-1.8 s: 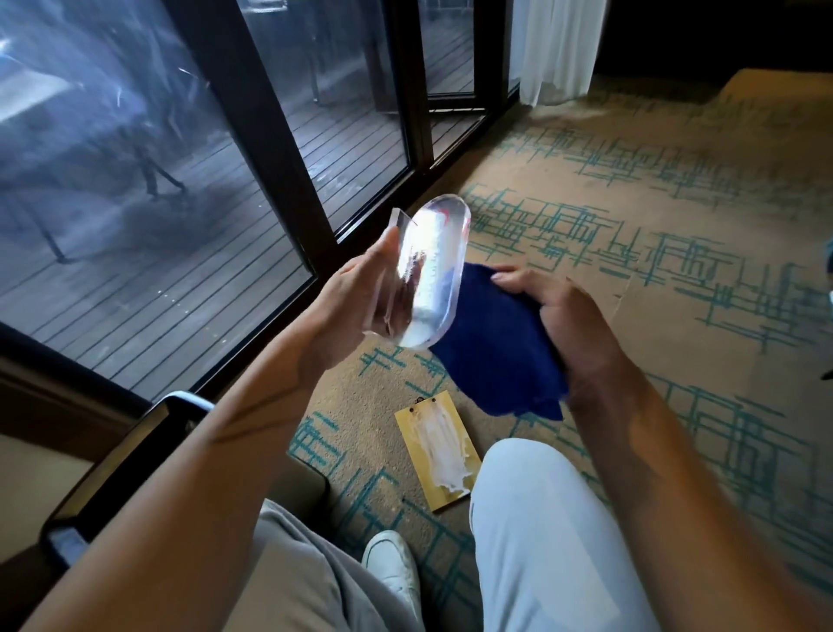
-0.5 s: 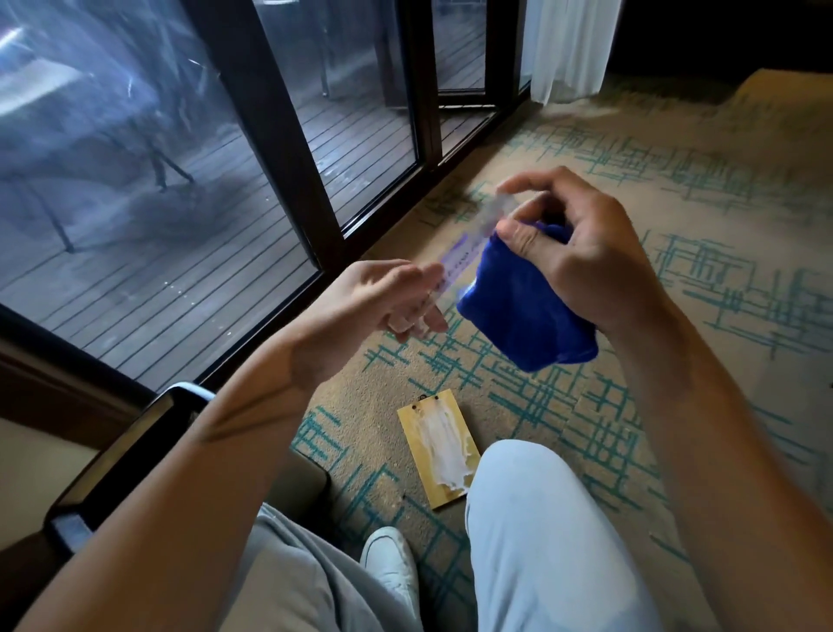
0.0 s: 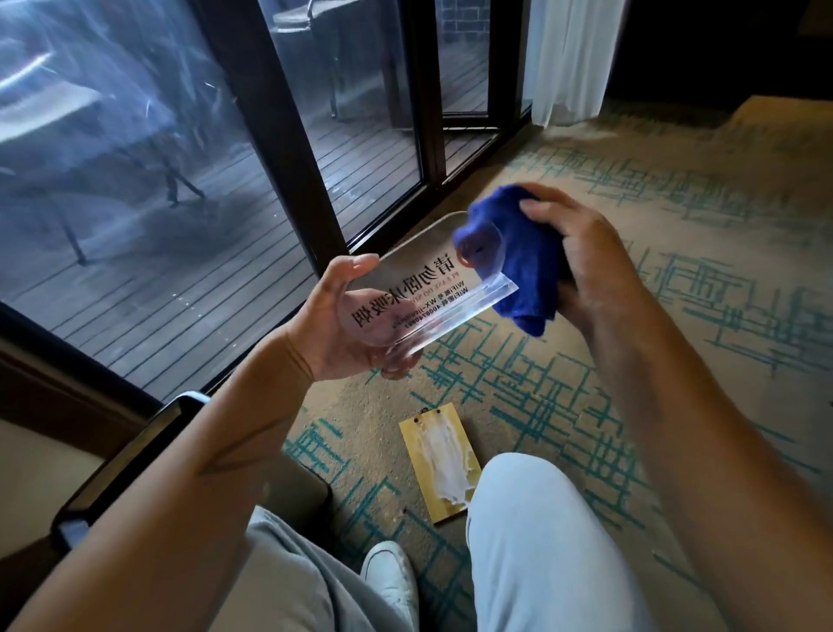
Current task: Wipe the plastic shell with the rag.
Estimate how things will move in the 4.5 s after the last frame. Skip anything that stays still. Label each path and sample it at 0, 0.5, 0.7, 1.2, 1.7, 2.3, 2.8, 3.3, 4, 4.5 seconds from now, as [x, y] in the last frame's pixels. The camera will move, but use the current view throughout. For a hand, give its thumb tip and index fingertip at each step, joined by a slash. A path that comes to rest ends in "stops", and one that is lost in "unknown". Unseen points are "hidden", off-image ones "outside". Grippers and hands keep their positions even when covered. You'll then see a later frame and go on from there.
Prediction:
clear plastic sign stand: [424, 287] [435, 303] [414, 272] [361, 330] [374, 423] [383, 461] [391, 472] stops
blue rag: [518, 254] [515, 279] [529, 293] [466, 366] [454, 415] [443, 451] [445, 450] [444, 449] [448, 448] [423, 475]
left hand: [385, 273]/[442, 315] [405, 283]/[443, 344] [379, 258]/[422, 304] [364, 346]/[376, 353] [381, 420]/[371, 442] [388, 460]/[385, 476] [401, 470]/[392, 504] [397, 476]/[374, 515] [397, 477]/[393, 512] [397, 475]/[395, 498]
right hand: [521, 213]/[505, 196] [506, 226]/[496, 209] [529, 246]/[525, 232] [465, 332]/[462, 323] [441, 397]/[443, 372] [427, 437]/[423, 413] [430, 438]/[423, 415] [429, 436]/[423, 415] [436, 434]/[429, 412] [412, 464]/[403, 454]

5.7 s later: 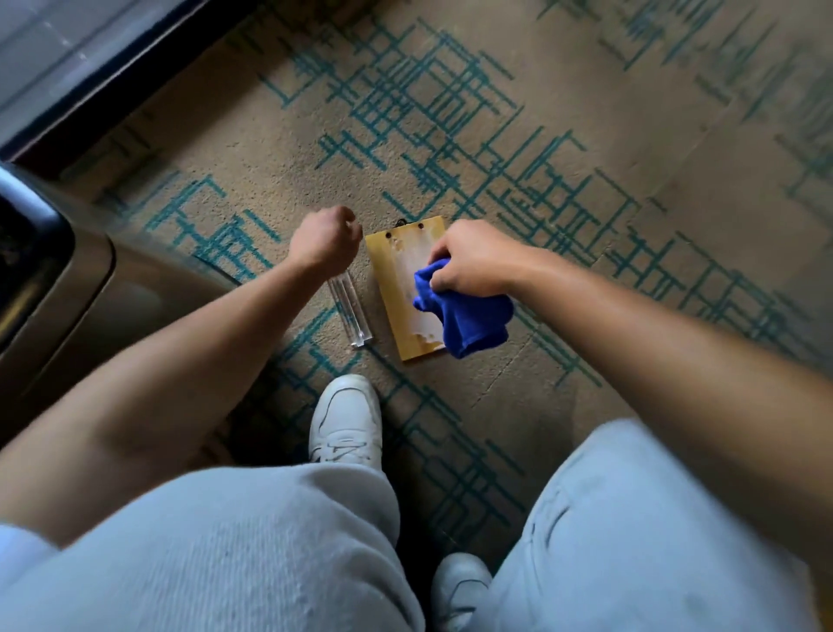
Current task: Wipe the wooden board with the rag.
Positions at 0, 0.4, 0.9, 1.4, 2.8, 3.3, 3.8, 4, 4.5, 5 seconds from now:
blue rag: [465, 310] [505, 313] [539, 299] [643, 268] hidden hidden hidden hidden hidden hidden
wooden clipboard: [410, 288] [410, 288] [438, 269] hidden hidden hidden hidden hidden hidden hidden
left hand: [356, 218]/[354, 224] [376, 221]/[370, 243] [391, 197]/[397, 211] outside unknown
right hand: [438, 283]/[428, 283] [486, 285]/[472, 284] [525, 262]/[513, 262] [687, 106]/[627, 153] unknown

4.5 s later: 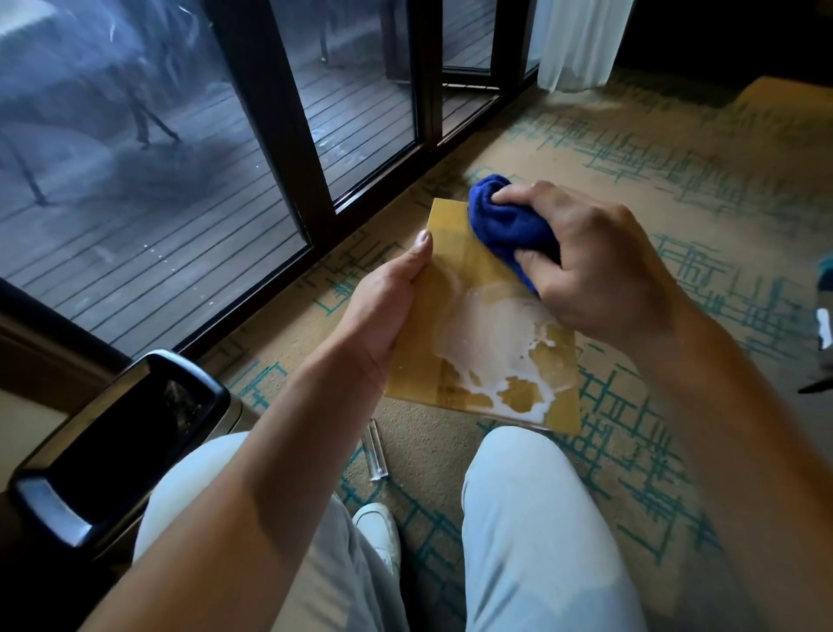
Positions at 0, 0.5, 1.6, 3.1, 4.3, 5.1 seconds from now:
blue rag: [510, 228] [457, 278] [569, 252] [427, 296] [428, 221] [577, 221]
wooden clipboard: [487, 319] [454, 294] [438, 266] [426, 305] [500, 307] [488, 295]
left hand: [435, 236]/[464, 264] [381, 224]/[449, 244] [362, 227]/[409, 236] [363, 258]/[421, 265] [421, 240]/[475, 240] [435, 259]/[445, 233]
right hand: [527, 257]/[500, 198] [482, 325]/[443, 260] [559, 259]/[567, 200] [455, 351]/[409, 283] [450, 260]/[411, 204] [582, 241]/[578, 182]

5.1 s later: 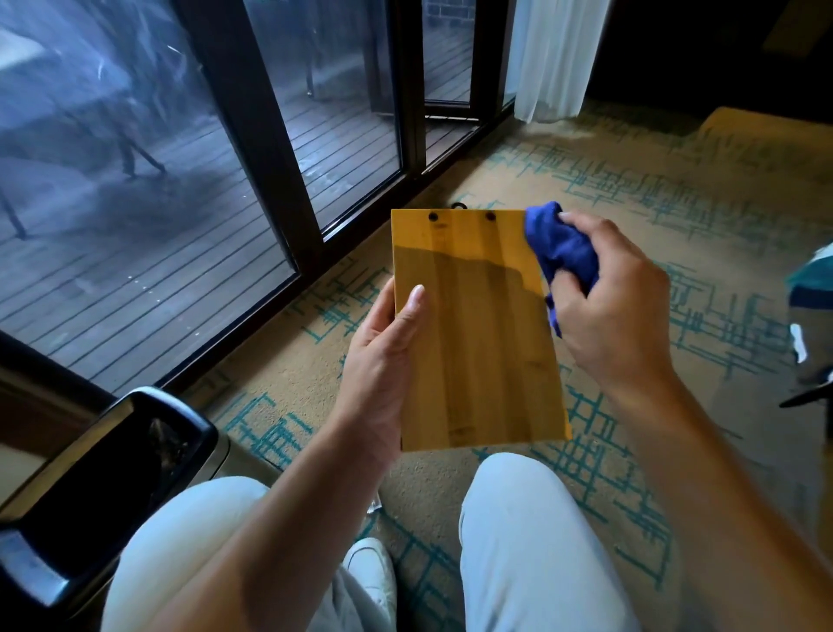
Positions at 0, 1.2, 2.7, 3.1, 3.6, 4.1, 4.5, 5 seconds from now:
blue rag: [560, 254] [484, 381] [552, 447] [546, 463] [535, 474] [527, 486] [527, 492] [511, 482]
wooden clipboard: [478, 327] [383, 281] [435, 377] [439, 425] [433, 446] [432, 449] [432, 449] [427, 462]
left hand: [426, 294]/[434, 267] [326, 267]/[341, 250] [428, 411]/[399, 378] [432, 459]/[408, 429] [423, 486]/[406, 459] [421, 489]/[396, 460] [424, 493]/[401, 460] [391, 429]/[377, 422]
right hand: [565, 273]/[559, 217] [473, 302]/[465, 332] [546, 438]/[543, 413] [542, 459]/[540, 435] [532, 477]/[531, 452] [523, 486]/[521, 462] [524, 491]/[523, 467] [509, 484]/[507, 460]

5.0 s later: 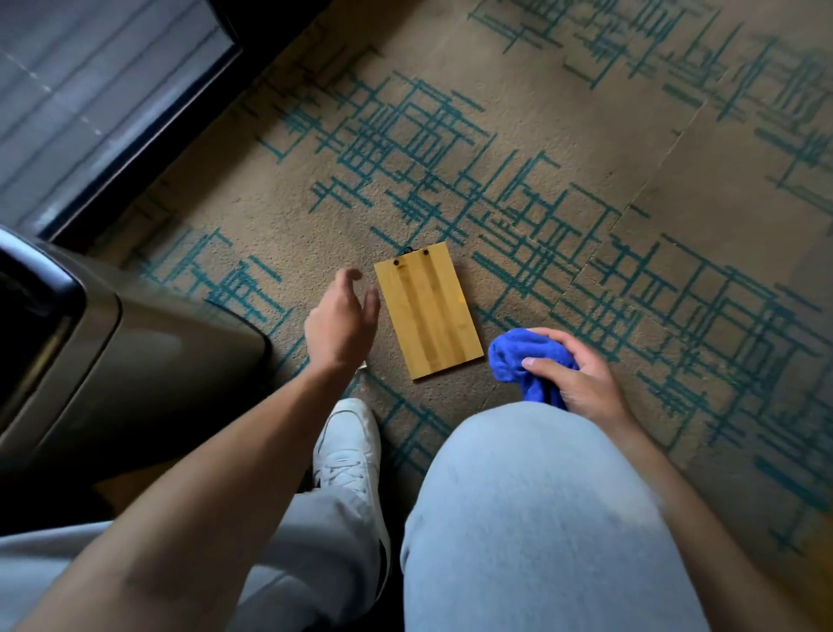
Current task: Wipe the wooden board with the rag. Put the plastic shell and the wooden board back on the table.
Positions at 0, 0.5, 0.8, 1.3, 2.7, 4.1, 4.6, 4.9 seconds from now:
blue rag: [530, 362] [486, 329] [452, 322] [337, 223] hidden hidden hidden hidden
left hand: [374, 286]/[356, 274] [338, 328]/[328, 339] [336, 326]/[326, 340] [145, 88]/[227, 190] unknown
right hand: [526, 364]/[527, 336] [476, 319]/[473, 295] [434, 309]/[429, 284] [147, 39]/outside unknown

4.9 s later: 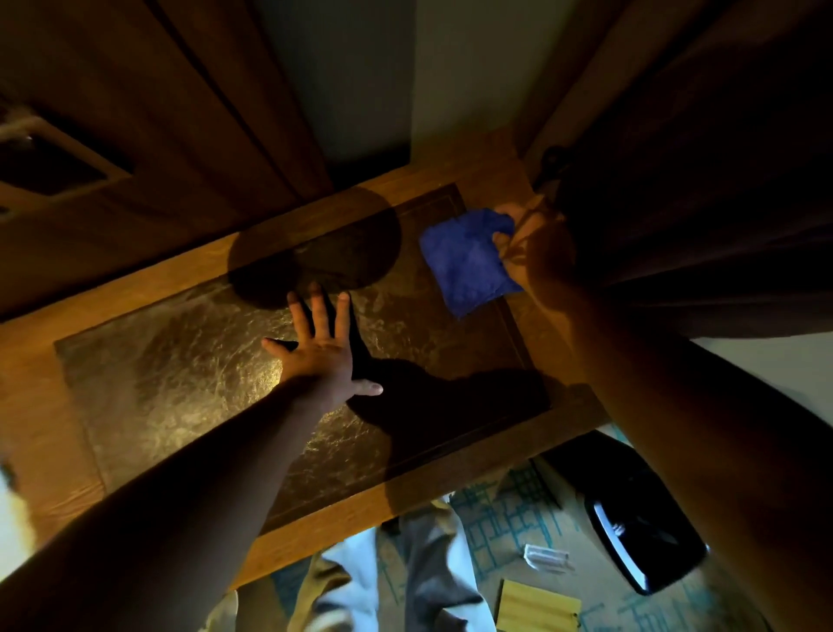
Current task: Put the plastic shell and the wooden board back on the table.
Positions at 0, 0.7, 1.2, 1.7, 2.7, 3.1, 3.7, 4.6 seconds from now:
clear plastic sign stand: [548, 559] [548, 559] [548, 559] [548, 559] [548, 559] [548, 567] [542, 567] outside
wooden clipboard: [538, 611] [538, 611] [538, 611] [538, 611] [538, 611] [539, 623] [540, 623] outside
left hand: [382, 391]/[341, 293] [523, 444]/[516, 424] outside outside [546, 578]/[548, 543] [546, 588]/[541, 560] [541, 589]/[541, 557] outside

